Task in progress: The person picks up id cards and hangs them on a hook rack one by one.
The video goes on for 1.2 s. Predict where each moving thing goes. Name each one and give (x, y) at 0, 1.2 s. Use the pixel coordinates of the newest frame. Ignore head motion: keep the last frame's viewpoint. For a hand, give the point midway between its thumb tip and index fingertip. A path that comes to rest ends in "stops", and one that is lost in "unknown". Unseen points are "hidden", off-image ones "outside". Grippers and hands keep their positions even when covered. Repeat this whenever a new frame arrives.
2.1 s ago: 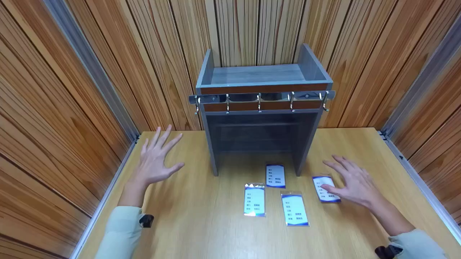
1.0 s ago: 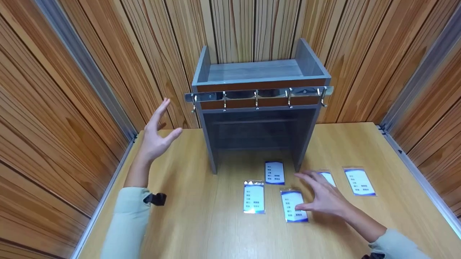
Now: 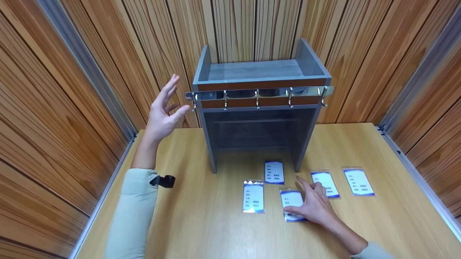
left hand: (187, 93) (200, 87)

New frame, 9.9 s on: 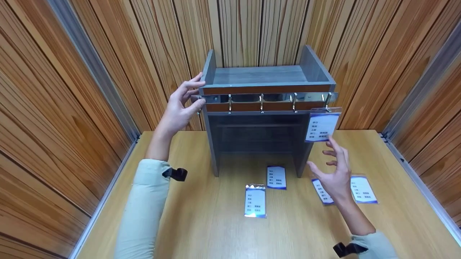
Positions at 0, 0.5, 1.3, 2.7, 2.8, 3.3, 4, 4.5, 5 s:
blue and white ID card in clear sleeve: (323, 191) (323, 191) (323, 191) (325, 188) (324, 188) (323, 187) (321, 186) (317, 184) (315, 185)
right hand: (323, 150) (328, 161) (330, 168) (321, 181) (321, 181) (323, 184) (321, 185) stops

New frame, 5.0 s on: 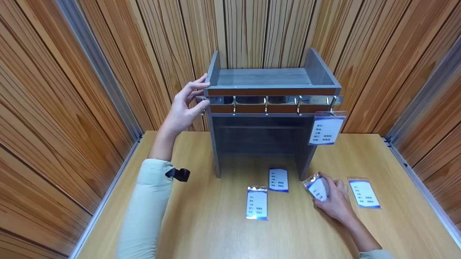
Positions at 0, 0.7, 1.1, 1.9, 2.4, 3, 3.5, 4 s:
blue and white ID card in clear sleeve: (317, 188) (315, 185) (309, 184) (296, 179) (287, 173) (287, 158) (291, 146) (295, 139)
right hand: (320, 188) (317, 184) (312, 184) (298, 178) (289, 171) (288, 156) (293, 143) (296, 136)

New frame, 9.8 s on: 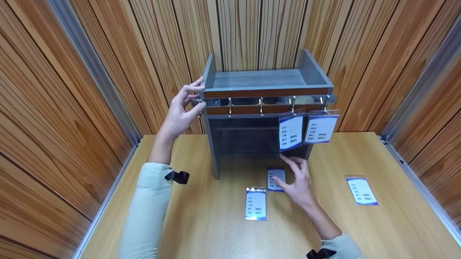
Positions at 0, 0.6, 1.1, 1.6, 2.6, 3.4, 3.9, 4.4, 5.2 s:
right hand: (280, 167) (276, 171) (274, 173) (274, 174) (274, 179) (280, 185) stops

